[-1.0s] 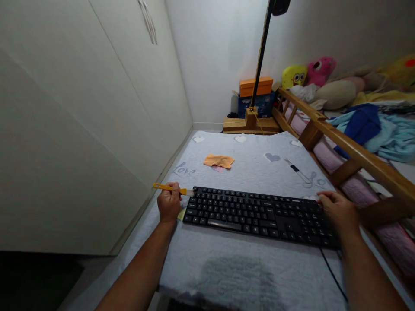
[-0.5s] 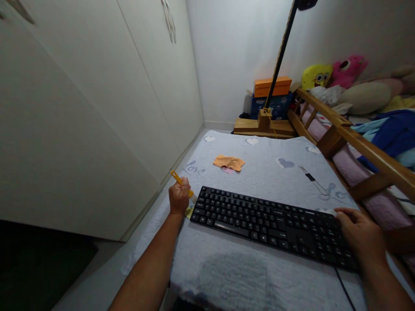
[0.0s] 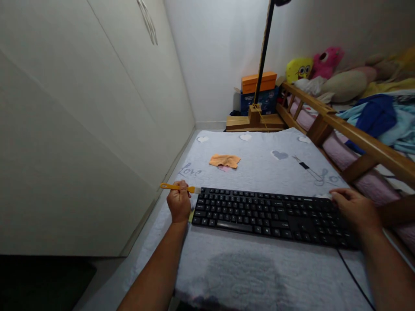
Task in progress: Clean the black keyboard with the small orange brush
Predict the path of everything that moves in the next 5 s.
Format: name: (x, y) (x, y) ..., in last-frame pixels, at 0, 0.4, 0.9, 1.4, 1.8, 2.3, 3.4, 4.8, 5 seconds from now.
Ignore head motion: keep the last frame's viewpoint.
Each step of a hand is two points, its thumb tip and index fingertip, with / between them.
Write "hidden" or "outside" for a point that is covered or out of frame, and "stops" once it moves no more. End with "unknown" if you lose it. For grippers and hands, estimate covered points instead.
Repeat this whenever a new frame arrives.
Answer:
small orange brush: (180, 187) (179, 187) (180, 186) (178, 187) (176, 186) (252, 218) (281, 204) (299, 206) (314, 205)
left hand: (184, 179)/(188, 188) (181, 180)/(186, 187) (182, 179)/(187, 185) (179, 181)/(185, 186) (180, 181)/(182, 184) (246, 211)/(246, 209) (209, 225)/(207, 184) stops
right hand: (333, 193)/(331, 195) (333, 192)/(331, 195) (334, 196)/(330, 194) (333, 195)/(329, 195) (347, 189)/(343, 188) (257, 234)/(254, 215) (284, 199)/(284, 203) (303, 203)/(301, 206) (317, 199)/(318, 202)

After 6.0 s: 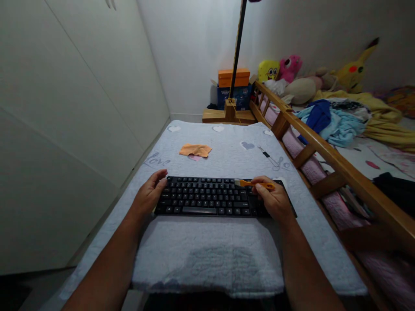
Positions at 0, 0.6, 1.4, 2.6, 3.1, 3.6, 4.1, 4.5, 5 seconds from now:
small orange brush: (255, 184) (258, 191) (261, 184) (266, 190) (266, 181) (271, 183) (272, 187) (271, 181) (274, 185)
right hand: (255, 185)/(250, 186) (259, 186)/(255, 191) (263, 181)/(257, 184) (267, 185)/(263, 191) (268, 179)/(263, 181) (272, 179)/(267, 183) (274, 181)/(269, 187) (272, 179)/(266, 182) (277, 180)/(270, 186)

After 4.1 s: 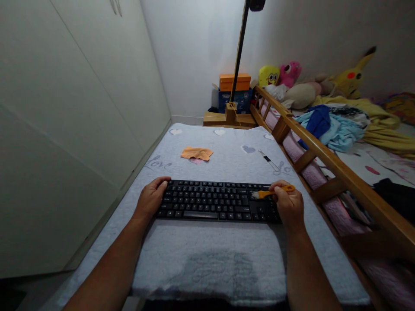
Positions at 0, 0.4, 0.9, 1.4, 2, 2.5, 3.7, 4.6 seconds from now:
small orange brush: (273, 192) (272, 186) (275, 190) (276, 192) (280, 195) (279, 194) (288, 195) (289, 189)
right hand: (275, 186)/(270, 192) (273, 184)/(267, 187) (278, 185)/(271, 190) (279, 187)/(273, 192) (282, 189)/(277, 195) (280, 189)/(276, 196) (288, 189)/(285, 196) (288, 186)/(284, 192)

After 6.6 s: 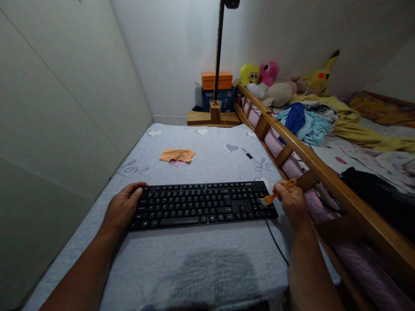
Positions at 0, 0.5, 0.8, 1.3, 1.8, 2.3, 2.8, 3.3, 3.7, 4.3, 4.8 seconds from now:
small orange brush: (279, 193) (283, 184) (283, 191) (295, 191) (293, 189) (295, 194) (275, 187) (280, 200) (276, 186) (273, 199) (263, 184)
right hand: (276, 184)/(275, 195) (283, 178)/(277, 184) (281, 182)/(279, 193) (292, 184)/(287, 193) (292, 182)/(285, 189) (293, 184)/(289, 195) (273, 181)/(269, 189) (277, 192)/(275, 205) (274, 181)/(269, 189) (270, 191)/(272, 207) (261, 177)/(257, 183)

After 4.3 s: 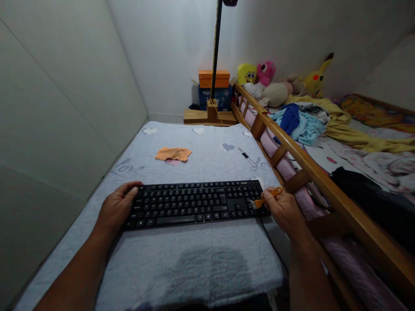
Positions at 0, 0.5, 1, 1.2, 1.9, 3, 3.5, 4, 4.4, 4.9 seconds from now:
small orange brush: (267, 198) (258, 183) (259, 184) (257, 187) (259, 190) (263, 200) (257, 204) (264, 204) (273, 207) (272, 207)
right hand: (264, 190)/(266, 205) (256, 176)/(252, 182) (259, 179)/(255, 187) (256, 180)/(253, 189) (258, 183)/(255, 192) (262, 192)/(258, 203) (256, 196)/(254, 207) (263, 197)/(258, 207) (271, 199)/(266, 209) (267, 207)/(266, 211)

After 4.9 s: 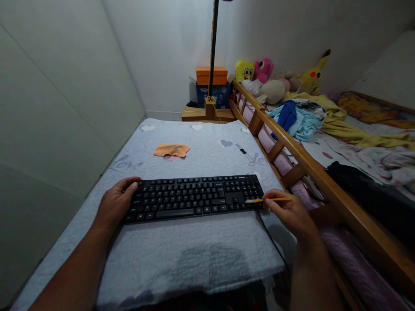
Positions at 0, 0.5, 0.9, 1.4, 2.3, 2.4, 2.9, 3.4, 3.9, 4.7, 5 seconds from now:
small orange brush: (268, 200) (282, 197) (267, 199) (283, 196) (276, 189) (277, 192) (284, 181) (281, 183) (279, 182) (289, 186) (264, 175)
right hand: (264, 199)/(263, 203) (279, 194)/(278, 199) (264, 197)/(263, 201) (280, 193)/(279, 199) (273, 184)/(270, 192) (274, 186)/(272, 197) (281, 176)/(277, 182) (277, 179)/(274, 184) (277, 177)/(272, 182) (282, 181)/(281, 189) (259, 172)/(257, 174)

